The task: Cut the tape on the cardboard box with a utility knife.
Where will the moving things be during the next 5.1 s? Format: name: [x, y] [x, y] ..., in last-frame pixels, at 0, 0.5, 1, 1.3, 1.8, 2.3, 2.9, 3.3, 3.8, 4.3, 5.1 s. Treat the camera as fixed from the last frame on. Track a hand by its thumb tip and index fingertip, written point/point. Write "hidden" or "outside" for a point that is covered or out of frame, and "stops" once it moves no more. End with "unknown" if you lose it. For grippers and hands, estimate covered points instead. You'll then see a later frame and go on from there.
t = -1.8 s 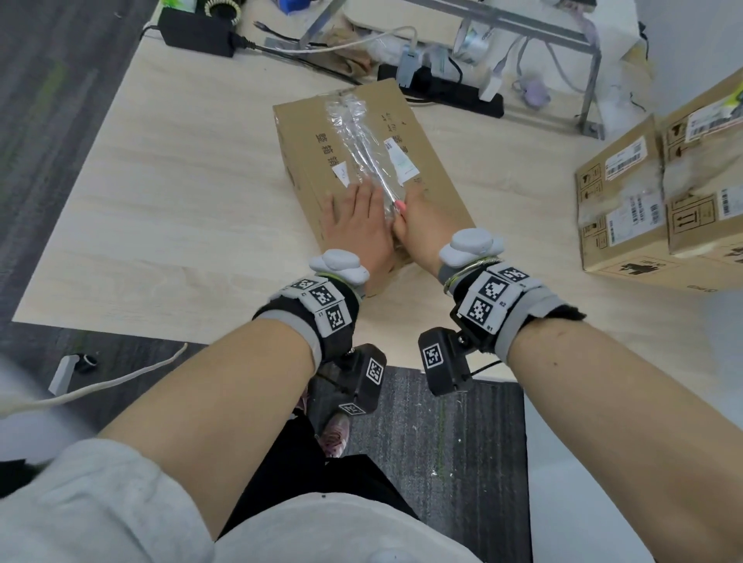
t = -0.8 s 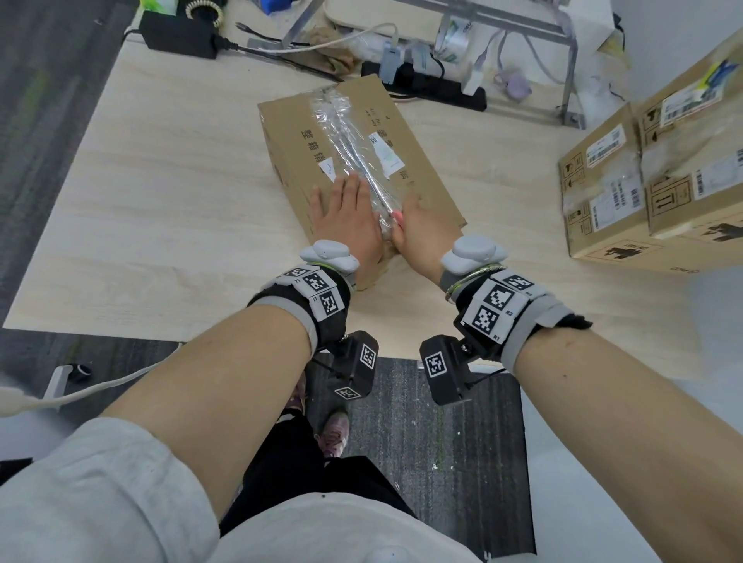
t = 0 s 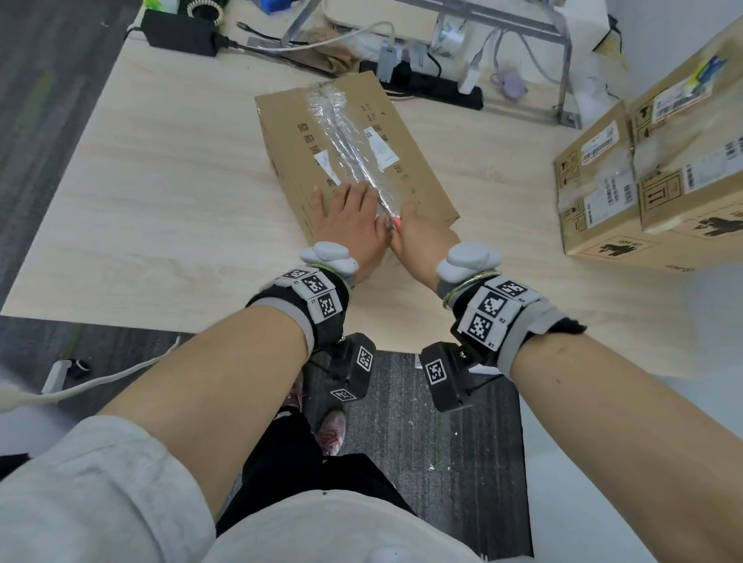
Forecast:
small pink utility knife: [396, 222] [398, 226] [407, 239] [410, 239] [396, 212] [386, 208] [400, 226] [415, 228] [382, 196] [398, 228] [359, 118]
left hand: [384, 215]/[374, 193] [380, 217]/[380, 197] [379, 217]/[380, 192] [378, 217]/[379, 190] [374, 214]/[372, 187] [376, 215]/[372, 192] [375, 219]/[374, 191] [375, 217]/[371, 189] [370, 212]/[356, 176] [373, 212]/[359, 176] [315, 123]/[310, 109]
right hand: [394, 224]/[406, 221] [401, 229]/[409, 225] [407, 242]/[416, 239] [406, 241]/[417, 243] [390, 211]/[401, 206] [387, 207]/[395, 204] [403, 229]/[408, 227] [412, 225]/[423, 232] [379, 191]/[387, 190] [397, 231]/[405, 229] [349, 114]/[354, 124]

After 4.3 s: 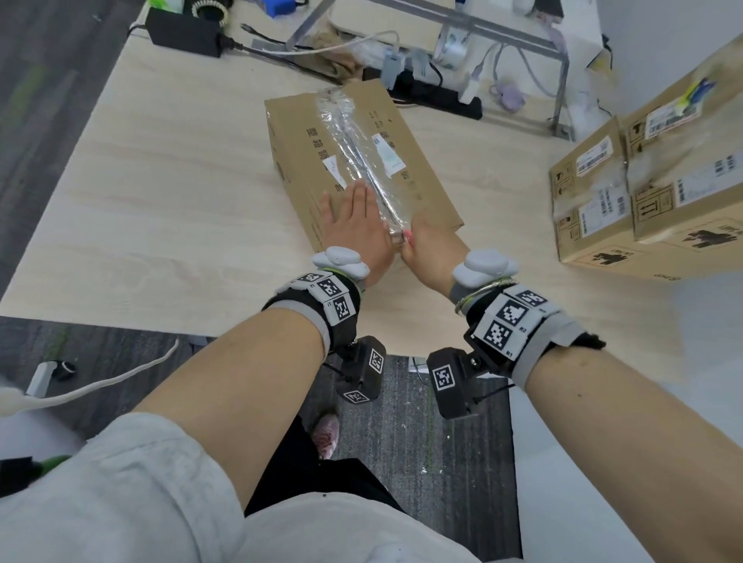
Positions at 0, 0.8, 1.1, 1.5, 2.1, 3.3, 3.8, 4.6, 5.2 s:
small pink utility knife: [406, 234] [370, 126] [346, 89] [334, 91] [334, 98] [344, 124] [350, 135] [357, 134] [346, 125]
left hand: [382, 218]/[368, 182] [327, 130]/[320, 115] [324, 135]/[323, 104] [324, 140]/[323, 112] [323, 138]/[323, 111] [331, 151]/[331, 125] [333, 155]/[328, 132] stops
right hand: [405, 237]/[412, 235] [361, 122]/[365, 132] [338, 84]/[345, 97] [326, 87]/[340, 90] [333, 101]/[340, 96] [341, 121]/[348, 119] [344, 130]/[353, 128] [347, 129]/[360, 134] [341, 124]/[353, 125]

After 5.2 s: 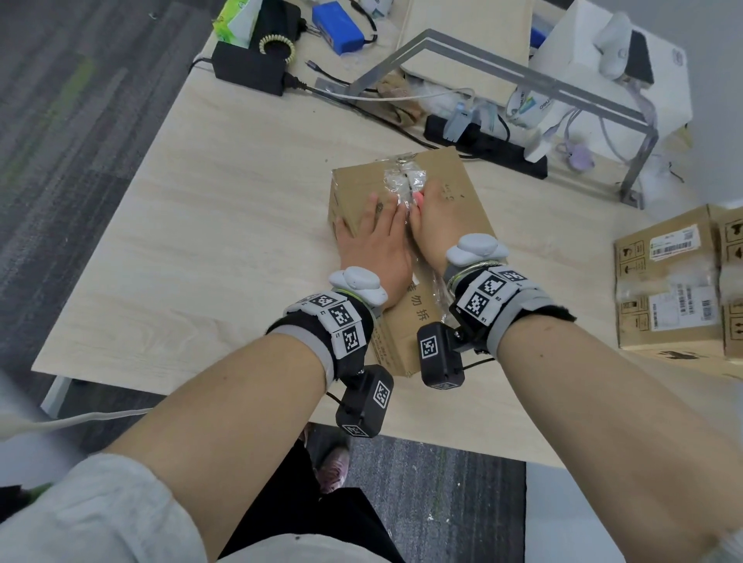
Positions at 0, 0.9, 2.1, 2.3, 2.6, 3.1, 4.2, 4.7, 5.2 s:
cardboard box with clear tape seam: [419, 252] [422, 254] [428, 253] [429, 253] [430, 255] [431, 254] [434, 262] stops
small pink utility knife: [418, 200] [424, 223] [433, 250] [433, 253] [438, 264] [441, 274] [452, 297] [458, 301] [466, 320]
left hand: [401, 235]/[398, 204] [409, 245]/[408, 211] [419, 267]/[420, 234] [420, 271]/[417, 239] [419, 272]/[416, 238] [417, 273]/[415, 240] [423, 288]/[420, 253] [443, 313]/[436, 277] [442, 314]/[436, 277]
right hand: [414, 200]/[425, 198] [427, 225]/[433, 216] [439, 249]/[445, 243] [439, 253]/[445, 243] [443, 263]/[449, 257] [445, 271]/[454, 267] [459, 298]/[466, 294] [464, 303]/[469, 290] [465, 323]/[477, 313]

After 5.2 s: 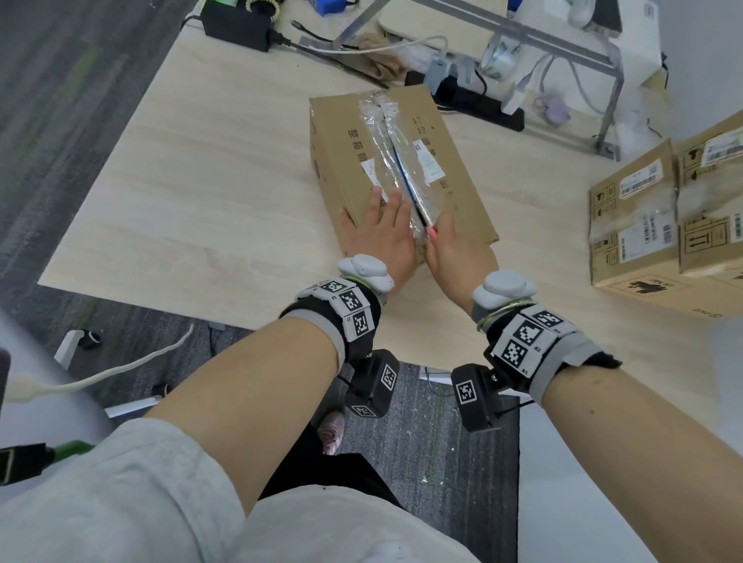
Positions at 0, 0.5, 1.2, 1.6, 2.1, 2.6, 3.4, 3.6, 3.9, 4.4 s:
cardboard box with clear tape seam: [401, 179] [401, 177] [401, 178] [406, 180] [403, 179] [416, 197] [429, 204] [431, 204] [432, 205] [419, 211]
small pink utility knife: [431, 233] [432, 236] [439, 251] [445, 260] [452, 281] [504, 276] [512, 264] [509, 260] [508, 260] [504, 253]
left hand: [408, 227]/[404, 197] [421, 241]/[413, 213] [420, 244]/[412, 211] [422, 244]/[414, 212] [419, 239]/[410, 209] [456, 257]/[443, 230] [489, 250]/[478, 234] [490, 255]/[478, 232] [473, 274]/[465, 233] [476, 276]/[454, 238]
right hand: [428, 233]/[442, 228] [432, 240]/[442, 229] [445, 255]/[453, 246] [450, 262]/[455, 256] [453, 284]/[459, 277] [501, 271]/[501, 274] [515, 260]/[517, 257] [510, 257]/[512, 256] [513, 259]/[513, 257] [505, 249]/[508, 254]

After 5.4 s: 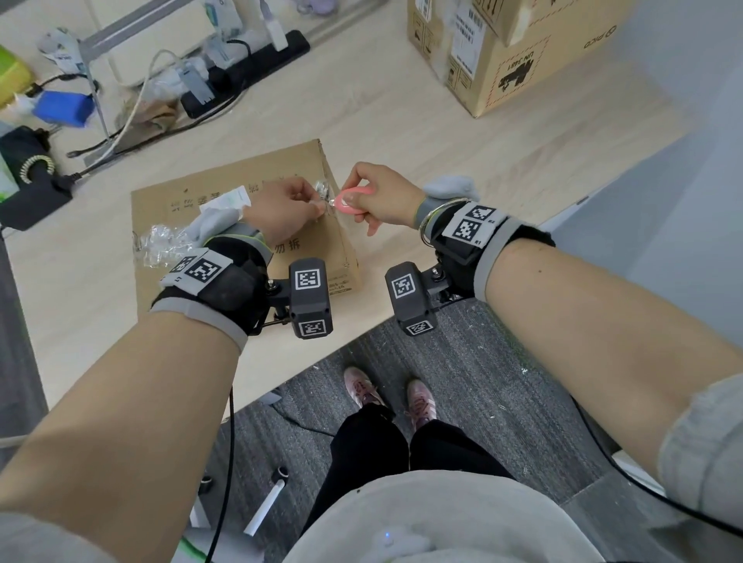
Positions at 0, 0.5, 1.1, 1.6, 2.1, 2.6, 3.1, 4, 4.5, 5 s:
cardboard box with clear tape seam: [240, 225] [244, 225] [245, 224] [244, 224] [247, 229] [249, 228] [248, 226] [248, 226] [248, 230] [239, 245]
small pink utility knife: [352, 200] [351, 203] [351, 206] [353, 203] [361, 194] [361, 194] [353, 190] [349, 195] [358, 200] [264, 254]
left hand: [323, 202]/[320, 202] [326, 207]/[322, 208] [333, 203]/[324, 207] [327, 201]/[323, 203] [310, 199]/[317, 165] [321, 216]/[333, 160] [323, 214]/[331, 176] [325, 212]/[326, 191] [324, 208]/[333, 168] [204, 229]/[191, 206]
right hand: [352, 197]/[348, 194] [349, 198]/[349, 195] [352, 199]/[351, 197] [352, 196]/[352, 195] [364, 189]/[365, 188] [364, 191]/[364, 189] [356, 182]/[356, 183] [348, 190]/[349, 194] [360, 186]/[364, 194] [267, 259]/[267, 274]

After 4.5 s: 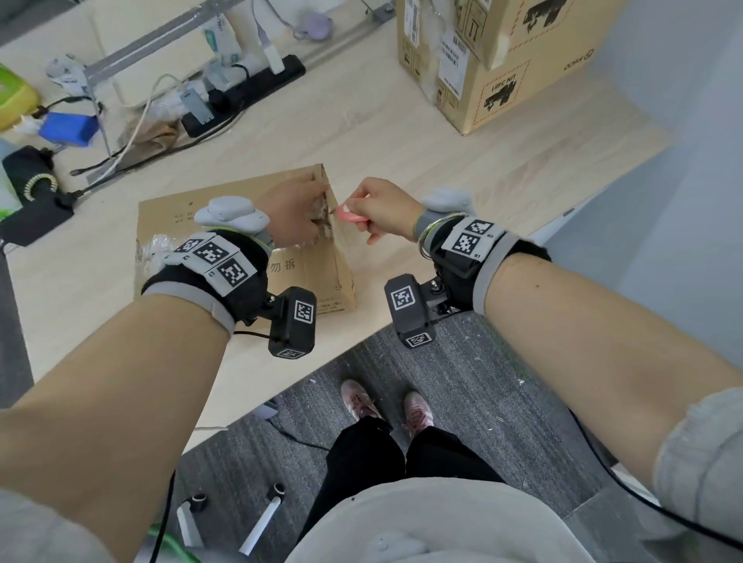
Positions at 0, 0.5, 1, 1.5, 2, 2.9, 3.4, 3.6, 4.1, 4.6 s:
cardboard box with clear tape seam: [244, 244] [235, 258] [212, 242] [222, 255] [187, 241] [197, 232] [193, 242] [180, 270] [181, 277] [184, 277]
small pink utility knife: [349, 214] [258, 266] [259, 246] [282, 211] [280, 202] [285, 227] [275, 226] [272, 223] [274, 229] [286, 247]
left hand: [317, 222]/[326, 184] [201, 243]/[189, 221] [189, 281]/[152, 269] [211, 338]/[219, 277] [255, 291]/[203, 256] [239, 246]/[248, 230] [248, 240]/[239, 234] [256, 248]/[235, 241] [262, 257]/[241, 258] [261, 253]/[248, 244]
right hand: [352, 200]/[355, 208] [261, 270]/[262, 285] [262, 240]/[263, 240] [279, 203]/[295, 202] [274, 194]/[289, 199] [287, 225]/[283, 229] [276, 223]/[278, 220] [276, 220]/[279, 215] [271, 230]/[273, 229] [285, 241]/[283, 237]

